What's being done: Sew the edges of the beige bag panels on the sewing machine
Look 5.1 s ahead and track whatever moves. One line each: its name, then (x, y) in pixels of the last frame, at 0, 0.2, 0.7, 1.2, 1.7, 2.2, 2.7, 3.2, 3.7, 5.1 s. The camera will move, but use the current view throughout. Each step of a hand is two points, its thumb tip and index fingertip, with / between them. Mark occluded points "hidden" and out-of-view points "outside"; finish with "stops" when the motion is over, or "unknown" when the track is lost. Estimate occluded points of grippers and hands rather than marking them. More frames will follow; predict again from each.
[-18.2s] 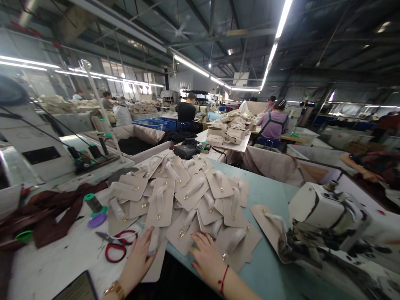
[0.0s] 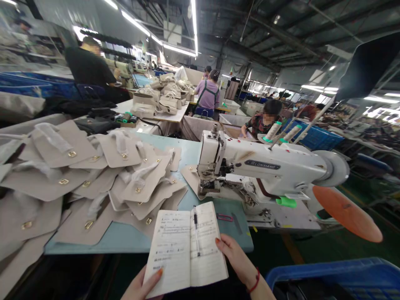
open notebook: (186, 247) (187, 250) (191, 238) (191, 240) (190, 233) stops
black and clear pen: (197, 231) (204, 232) (210, 225) (209, 209) (218, 270) (224, 266) (243, 256) (230, 226) (219, 222) (217, 222)
left hand: (161, 264)/(163, 261) (164, 266)/(165, 263) (169, 252)/(160, 234) (187, 265)/(207, 248) (201, 258)/(210, 242) (207, 273)/(214, 260) (193, 258)/(209, 247) (193, 251)/(207, 236) (198, 246)/(207, 232) (196, 246)/(207, 230)
right hand: (217, 237)/(209, 240) (228, 229)/(222, 220) (215, 231)/(215, 221) (211, 216)/(207, 206) (222, 272)/(212, 275) (221, 256)/(212, 261) (243, 252)/(235, 247) (221, 217)/(219, 218) (209, 215)/(210, 222) (208, 214)/(208, 221)

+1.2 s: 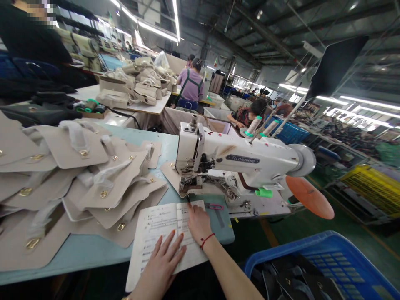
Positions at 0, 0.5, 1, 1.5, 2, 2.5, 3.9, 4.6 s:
open notebook: (172, 240) (170, 232) stops
black and clear pen: (190, 207) (197, 270) (204, 264) (224, 249) (211, 221) (200, 219) stops
left hand: (166, 268)/(188, 246) (180, 260)/(190, 242) (187, 274)/(194, 260) (173, 260)/(190, 245) (173, 252)/(188, 234) (178, 245)/(188, 230) stops
right hand: (193, 213)/(189, 203) (202, 272)/(191, 277) (201, 255)/(191, 261) (224, 246)/(217, 241) (203, 214)/(200, 215) (190, 212)/(191, 220) stops

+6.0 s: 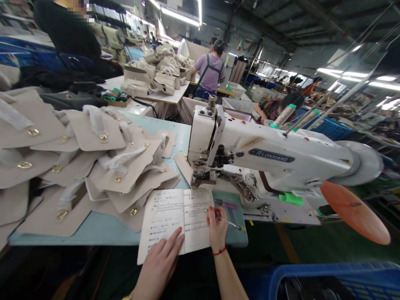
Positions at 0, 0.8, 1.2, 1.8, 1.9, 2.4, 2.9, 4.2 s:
black and clear pen: (224, 220) (222, 220) (221, 221) (220, 220) (220, 220) (226, 219) (215, 243) (206, 230)
left hand: (169, 253)/(183, 235) (169, 255)/(185, 242) (166, 255)/(184, 242) (164, 256)/(184, 242) (164, 256)/(184, 243) (174, 256)/(184, 242) (174, 242)/(189, 231) (179, 241)/(191, 228)
right hand: (210, 208)/(212, 214) (209, 210)/(209, 213) (208, 210)/(209, 214) (207, 210)/(208, 214) (208, 210)/(208, 213) (216, 208)/(216, 207) (202, 228)/(202, 230) (196, 217)/(196, 226)

